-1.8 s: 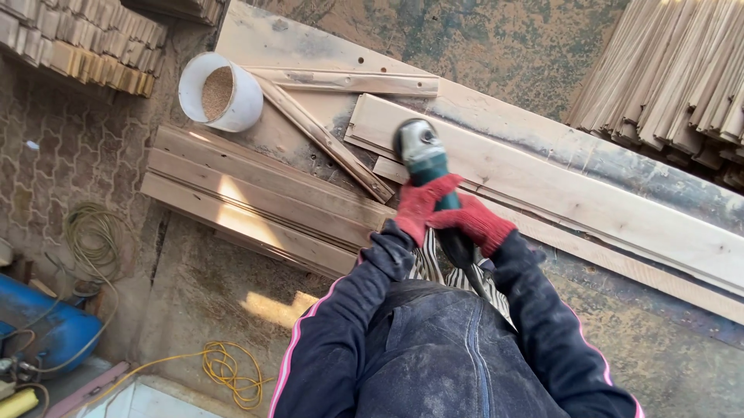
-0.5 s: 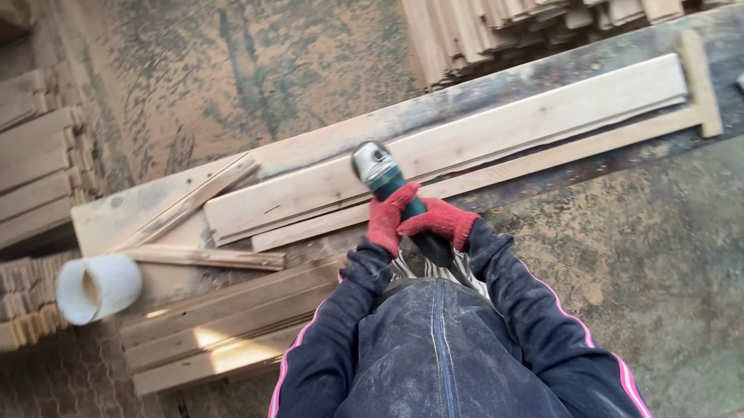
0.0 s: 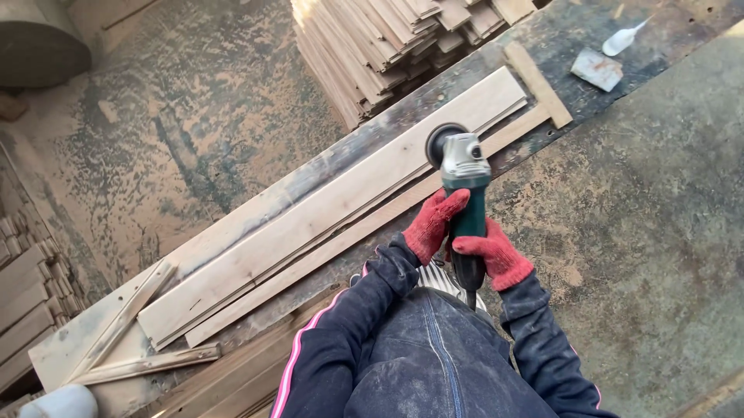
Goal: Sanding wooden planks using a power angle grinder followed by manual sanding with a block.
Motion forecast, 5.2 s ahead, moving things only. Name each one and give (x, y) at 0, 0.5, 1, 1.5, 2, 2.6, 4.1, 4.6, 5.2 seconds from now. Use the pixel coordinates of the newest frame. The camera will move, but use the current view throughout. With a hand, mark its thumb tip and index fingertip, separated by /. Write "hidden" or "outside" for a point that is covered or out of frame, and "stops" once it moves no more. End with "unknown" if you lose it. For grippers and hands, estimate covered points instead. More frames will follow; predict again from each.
teal angle grinder with sanding disc: (465, 197) (661, 153) (563, 150) (738, 54) outside outside hidden hidden hidden
small white glue bottle: (620, 41) (620, 41) (620, 41) (620, 41) (620, 41) (620, 41) (620, 41) (610, 52) (593, 73)
left hand: (470, 192)/(469, 192) (510, 223)/(535, 194) (451, 202)/(431, 189) (466, 209)/(444, 162) (396, 188)/(374, 176) (473, 188)/(437, 147) (480, 180)/(452, 139) (442, 263)/(407, 277) (365, 257)/(329, 275)
right hand: (441, 246)/(450, 228) (500, 260)/(492, 198) (423, 252)/(442, 207) (508, 204)/(518, 174) (740, 78)/(712, 66) outside (654, 29)/(681, 3) unknown

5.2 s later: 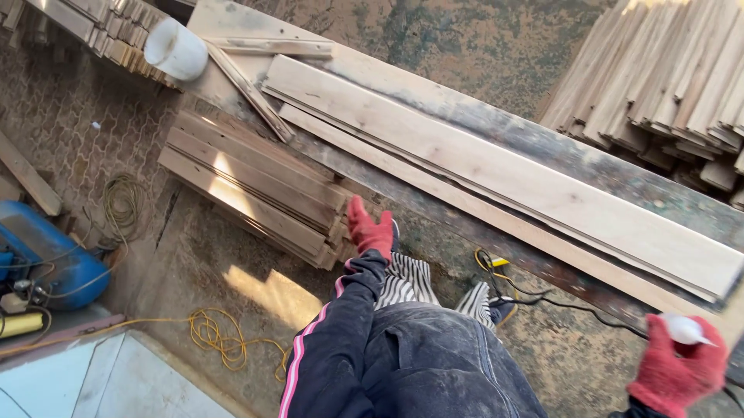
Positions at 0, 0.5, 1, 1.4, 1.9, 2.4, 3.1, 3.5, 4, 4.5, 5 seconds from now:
small white glue bottle: (685, 331) (341, 169) (313, 150) (342, 141) (328, 150) (284, 141) (205, 92) (221, 109) (196, 113) (200, 114) (185, 109)
flat metal scraper: outside outside outside outside hidden hidden (286, 122) (286, 122) (311, 128) (240, 94) (215, 85)
left hand: (388, 215)/(356, 197) (367, 189)/(370, 158) (328, 165)/(328, 152) (349, 150)/(343, 140) (353, 165)/(334, 151) (315, 146)/(296, 138) (236, 93)/(218, 87) (249, 111)/(230, 99) (229, 111)/(208, 112) (227, 110)/(211, 112) (210, 106)/(191, 105)
right hand: (647, 312)/(694, 316) (352, 178)/(355, 164) (530, 232)/(557, 228) outside unknown

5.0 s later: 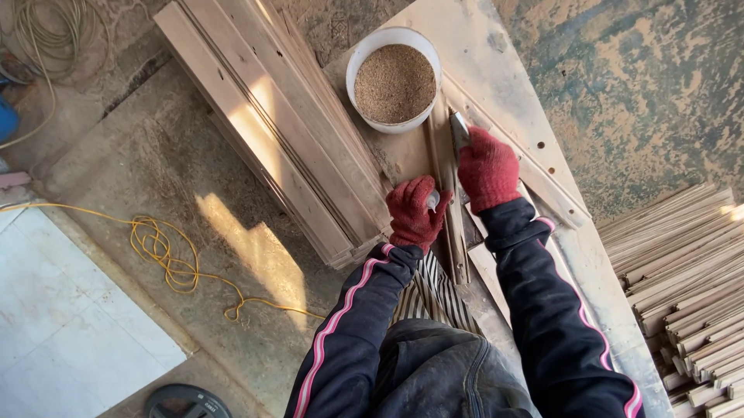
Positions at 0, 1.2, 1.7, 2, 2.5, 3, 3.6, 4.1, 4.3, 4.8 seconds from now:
small white glue bottle: (431, 200) (481, 248) (485, 256) (473, 239) (476, 238) (472, 233) (470, 228) (466, 223) (464, 222) (473, 231)
flat metal scraper: (459, 130) (575, 335) (576, 341) (575, 340) (571, 335) (572, 335) (572, 336) (570, 334) (572, 336) (567, 332)
left hand: (450, 194)/(430, 179) (494, 254)/(499, 230) (474, 266)/(494, 246) (464, 247)/(481, 227) (465, 244)/(484, 226) (461, 239)/(479, 222) (461, 234)/(477, 215) (455, 230)/(472, 211) (452, 230)/(470, 211) (461, 235)/(479, 217)
right hand: (466, 146)/(465, 134) (560, 334)/(561, 336) (560, 339)/(560, 340) (558, 339)/(559, 338) (554, 336)/(555, 334) stops

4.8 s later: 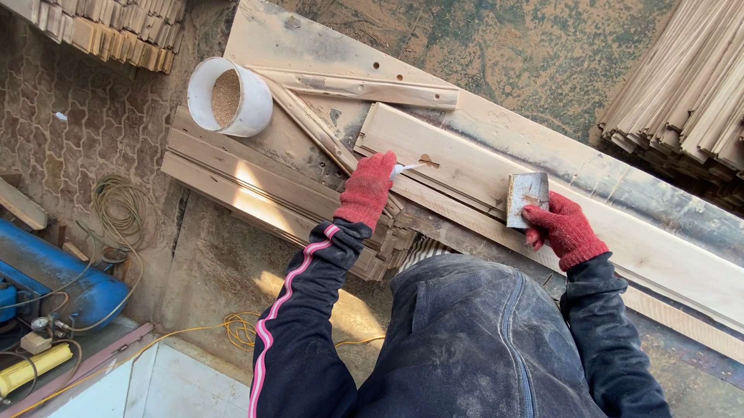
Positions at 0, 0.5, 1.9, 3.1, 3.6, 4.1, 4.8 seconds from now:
small white glue bottle: (396, 171) (411, 165) (404, 158) (336, 169) stops
flat metal scraper: (528, 199) (525, 198) (529, 198) (445, 151) (428, 149) (422, 157) (436, 148)
left hand: (389, 181)/(392, 156) (393, 168)/(408, 147) (385, 159)/(400, 144) (354, 153)/(323, 155) (340, 150)/(311, 160) (343, 150)/(316, 159) (344, 149)/(317, 157)
right hand: (526, 211)/(530, 208) (524, 210)/(528, 207) (528, 210)/(532, 207) (452, 159)/(456, 156) (449, 147)/(447, 148) (451, 162)/(443, 163) (451, 152)/(454, 152)

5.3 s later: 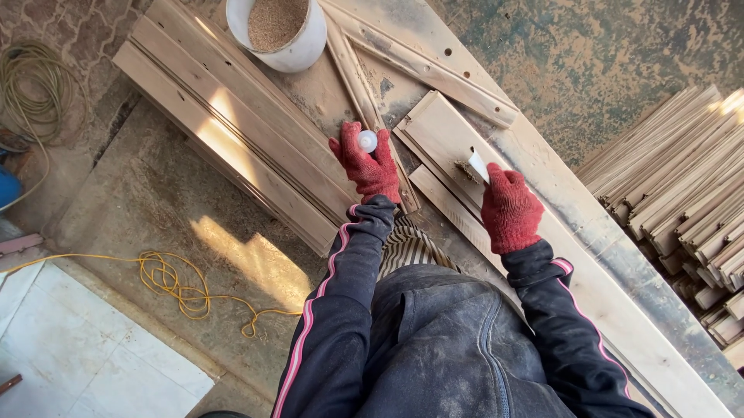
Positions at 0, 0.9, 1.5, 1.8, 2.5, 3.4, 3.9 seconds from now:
flat metal scraper: (479, 166) (484, 162) (471, 179) (451, 179) (457, 203) (469, 156) (472, 165)
right hand: (490, 180)/(491, 171) (494, 175)/(497, 168) (489, 191)/(481, 176) (475, 189)/(465, 171) (476, 211)/(474, 198) (470, 166)/(486, 169) (496, 174)/(487, 169)

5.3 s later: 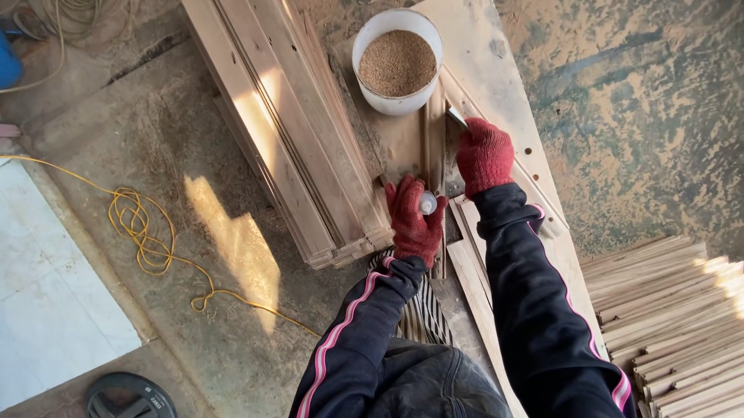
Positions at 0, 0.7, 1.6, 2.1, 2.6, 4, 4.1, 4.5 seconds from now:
flat metal scraper: (458, 118) (462, 152) (501, 258) (483, 264) (506, 261) (498, 236) (533, 250) (479, 260)
right hand: (462, 133)/(465, 132) (459, 160)/(463, 158) (508, 270)/(511, 266) (499, 290)/(499, 267) (520, 279)/(516, 265) (493, 253)/(496, 247) (523, 265)/(524, 260) (487, 274)/(488, 264)

